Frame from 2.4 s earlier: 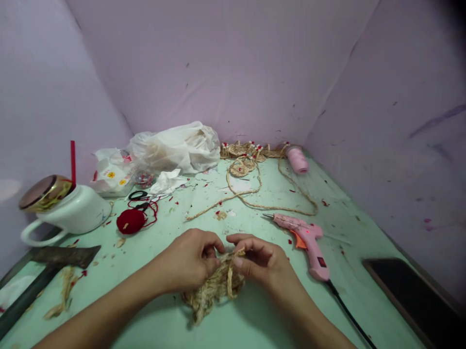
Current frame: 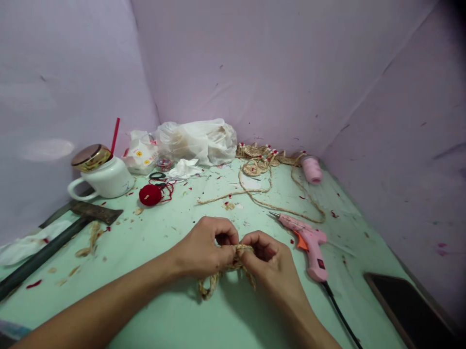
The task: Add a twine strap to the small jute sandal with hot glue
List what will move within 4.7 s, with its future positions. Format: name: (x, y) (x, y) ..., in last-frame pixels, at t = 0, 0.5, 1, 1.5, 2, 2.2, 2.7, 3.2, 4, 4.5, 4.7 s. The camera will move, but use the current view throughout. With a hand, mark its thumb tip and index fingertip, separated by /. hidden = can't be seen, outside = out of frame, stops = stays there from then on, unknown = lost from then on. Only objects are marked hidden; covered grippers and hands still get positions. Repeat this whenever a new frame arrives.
small jute sandal with twine straps: (226, 269) (223, 269) (220, 269) (219, 271) (217, 265) (217, 264) (218, 263) (219, 261) (226, 263) (223, 264) (221, 265)
left hand: (232, 250)/(235, 251) (235, 252)/(232, 252) (235, 251)/(234, 251) (237, 251)/(234, 251) (234, 242)/(239, 244) (231, 245)/(237, 253) (230, 240)/(236, 256) (229, 244)/(234, 248) (227, 250)/(225, 247) (220, 252)/(224, 253) (217, 253)/(224, 254)
right hand: (239, 251)/(239, 251) (239, 251)/(236, 251) (241, 253)/(239, 255) (242, 252)/(240, 253) (243, 251)/(240, 252) (242, 251)/(240, 252) (243, 252)/(252, 253) (243, 255)/(240, 251) (243, 241)/(238, 235) (239, 248)/(229, 245) (239, 253)/(228, 237)

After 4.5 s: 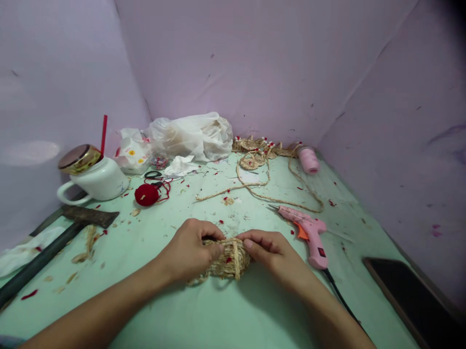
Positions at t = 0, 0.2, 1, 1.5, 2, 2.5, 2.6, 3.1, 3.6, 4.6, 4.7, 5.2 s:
small jute sandal with twine straps: (225, 260) (223, 261) (230, 220) (230, 224) (230, 222) (230, 219) (230, 218) (232, 218) (230, 220) (234, 224) stops
left hand: (222, 248)/(226, 249) (219, 249)/(225, 249) (225, 229)/(226, 217) (218, 244)/(221, 235) (224, 235)/(224, 231) (222, 232)/(224, 225) (222, 225)/(222, 225) (223, 223)/(220, 222) (224, 230)/(220, 226) (232, 246)/(235, 241) stops
right hand: (241, 243)/(230, 241) (241, 248)/(229, 233) (240, 232)/(248, 228) (239, 238)/(242, 238) (241, 232)/(244, 230) (243, 235)/(245, 226) (245, 233)/(244, 225) (242, 234)/(242, 223) (240, 237)/(239, 227) (235, 239)/(235, 239) (236, 239)/(236, 242) (237, 241)/(238, 247)

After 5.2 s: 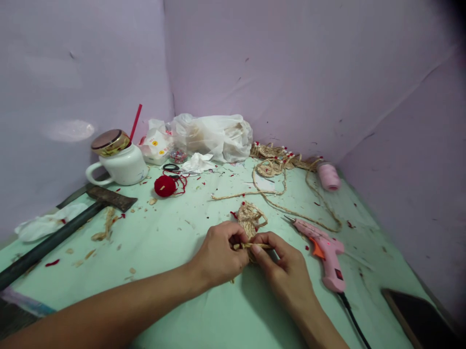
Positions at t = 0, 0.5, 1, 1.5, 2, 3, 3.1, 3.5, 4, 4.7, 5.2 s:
small jute sandal with twine straps: (248, 228) (247, 231) (245, 224) (246, 220) (246, 223) (254, 217) (255, 217) (252, 220) (256, 240) (247, 248) (249, 234)
left hand: (248, 251)/(247, 247) (227, 241)/(241, 229) (255, 231)/(254, 235) (255, 236)/(247, 244) (255, 237)/(251, 247) (254, 219)/(247, 223) (253, 220)/(248, 225) (244, 223)/(245, 225) (246, 242)/(244, 249) (224, 244)/(215, 251) (233, 238)/(230, 243)
right hand: (253, 246)/(253, 252) (258, 257)/(263, 235) (255, 253)/(255, 229) (250, 244)/(255, 228) (249, 244)/(256, 229) (269, 234)/(272, 224) (267, 231)/(273, 228) (263, 242)/(266, 233) (274, 226)/(271, 218) (277, 261)/(267, 258) (264, 246)/(266, 250)

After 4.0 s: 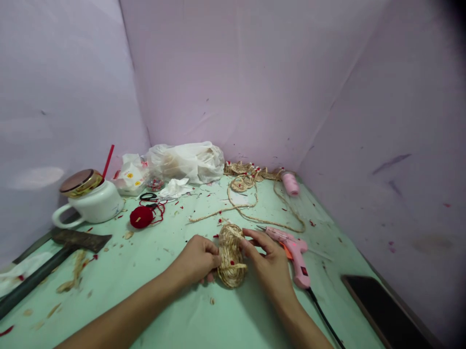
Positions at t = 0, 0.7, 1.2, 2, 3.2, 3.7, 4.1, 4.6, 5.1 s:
small jute sandal with twine straps: (232, 256) (225, 266) (226, 252) (227, 260) (230, 252) (230, 257) (228, 257) (239, 261) (249, 267)
left hand: (222, 259)/(220, 267) (201, 266)/(193, 275) (210, 258)/(208, 264) (211, 243)/(213, 243) (225, 249)/(226, 234) (228, 235)/(228, 238) (223, 234)/(225, 233) (242, 251)/(240, 244) (241, 265)/(250, 270)
right hand: (242, 239)/(241, 232) (252, 273)/(244, 272) (237, 260)/(240, 264) (237, 249)/(238, 242) (247, 239)/(243, 238) (247, 241)/(246, 240) (245, 247)/(242, 239) (247, 243)/(244, 242) (252, 246)/(249, 247)

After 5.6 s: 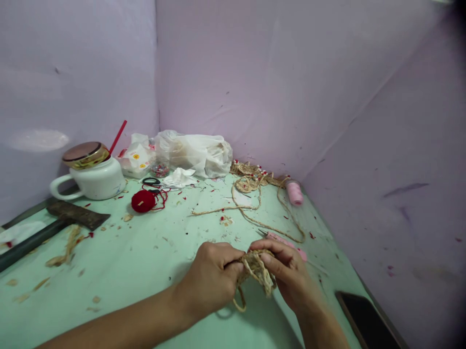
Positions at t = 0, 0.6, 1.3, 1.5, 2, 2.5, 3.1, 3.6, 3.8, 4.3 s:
small jute sandal with twine straps: (251, 270) (251, 274) (247, 272) (246, 270) (244, 272) (237, 255) (234, 250) (233, 251) (235, 251) (233, 261)
left hand: (240, 263)/(247, 280) (239, 264)/(248, 279) (238, 261)/(244, 274) (239, 260)/(244, 271) (239, 264)/(248, 268) (237, 247)/(237, 247) (236, 243)/(231, 241) (235, 245)/(231, 242) (234, 248)/(229, 254) (227, 235)/(231, 230)
right hand: (259, 253)/(252, 248) (256, 255)/(250, 253) (252, 252)/(246, 244) (258, 245)/(252, 237) (253, 250)/(247, 247) (272, 233)/(261, 230) (247, 249)/(247, 248) (243, 249)/(246, 247) (245, 245)/(246, 235) (246, 242)/(242, 243)

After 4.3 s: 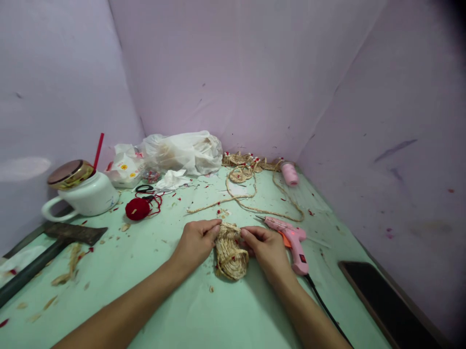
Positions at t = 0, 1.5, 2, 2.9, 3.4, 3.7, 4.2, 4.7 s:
small jute sandal with twine straps: (231, 252) (231, 254) (230, 235) stops
left hand: (221, 228)/(226, 222) (207, 260)/(225, 255) (211, 230)/(222, 232) (219, 243)/(225, 242) (225, 236)/(223, 234) (219, 234)/(223, 233) (211, 235)/(221, 236) (214, 237)/(221, 245)
right hand: (241, 231)/(239, 233) (255, 271)/(244, 259) (246, 247)/(244, 228) (248, 241)/(240, 237) (254, 242)/(252, 234) (257, 239)/(248, 236) (250, 246)/(242, 245) (251, 237)/(248, 245)

